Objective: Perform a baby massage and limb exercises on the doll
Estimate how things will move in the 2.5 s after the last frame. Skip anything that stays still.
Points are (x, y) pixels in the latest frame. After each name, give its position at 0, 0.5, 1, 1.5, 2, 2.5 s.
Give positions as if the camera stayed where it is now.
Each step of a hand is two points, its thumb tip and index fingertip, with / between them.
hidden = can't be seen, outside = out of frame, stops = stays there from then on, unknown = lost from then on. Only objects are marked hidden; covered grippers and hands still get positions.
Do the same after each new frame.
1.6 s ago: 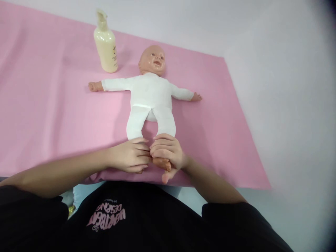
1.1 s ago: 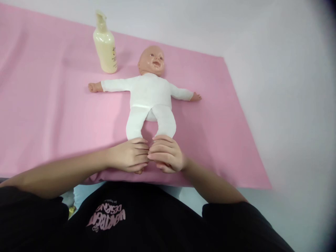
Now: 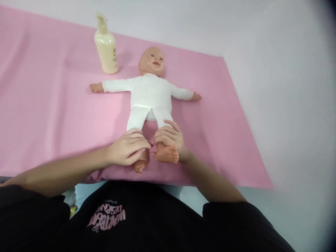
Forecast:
left hand: (143, 148)/(152, 149) (145, 156)/(149, 159) (145, 157)/(149, 160) (145, 157)/(149, 160) (144, 158)/(149, 161) (144, 158)/(147, 162)
right hand: (150, 149)/(155, 145) (149, 162)/(152, 151) (149, 163)/(155, 155) (149, 162)/(152, 158) (150, 162)/(153, 159) (152, 160)/(152, 161)

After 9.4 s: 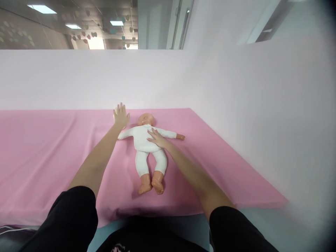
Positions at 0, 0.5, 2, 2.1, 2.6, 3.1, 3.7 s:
left hand: (129, 115)/(125, 107) (156, 132)/(158, 125) (145, 136)/(145, 130) (145, 136)/(144, 129) (151, 145)/(156, 140) (152, 142)/(154, 138) (143, 135)/(144, 129)

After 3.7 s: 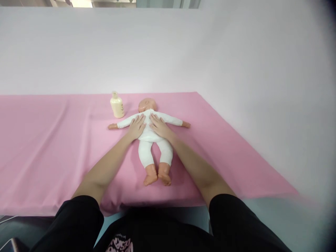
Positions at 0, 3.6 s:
left hand: (144, 124)/(145, 116) (149, 128)/(148, 129)
right hand: (149, 125)/(149, 116) (153, 128)/(151, 130)

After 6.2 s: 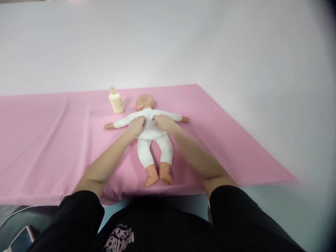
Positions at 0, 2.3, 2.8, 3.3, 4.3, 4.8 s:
left hand: (142, 124)/(145, 123) (139, 134)/(141, 131) (137, 130)/(141, 129) (138, 124)/(142, 119) unknown

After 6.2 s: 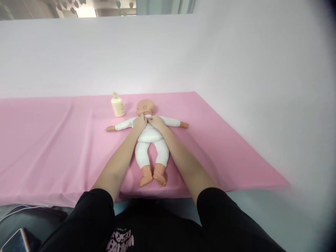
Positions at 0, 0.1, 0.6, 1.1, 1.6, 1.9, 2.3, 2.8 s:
left hand: (145, 117)/(143, 118) (145, 118)/(143, 117) (140, 117)/(139, 117) (127, 118)/(125, 119) (134, 118)/(133, 120) (146, 119)/(141, 116) (143, 118)/(138, 116) (130, 118)/(128, 121)
right hand: (148, 118)/(149, 123) (148, 119)/(148, 119) (154, 117)/(155, 115) (168, 116)/(167, 119) (157, 115)/(155, 116) (147, 118)/(149, 112) (152, 116)/(152, 115) (164, 116)/(164, 120)

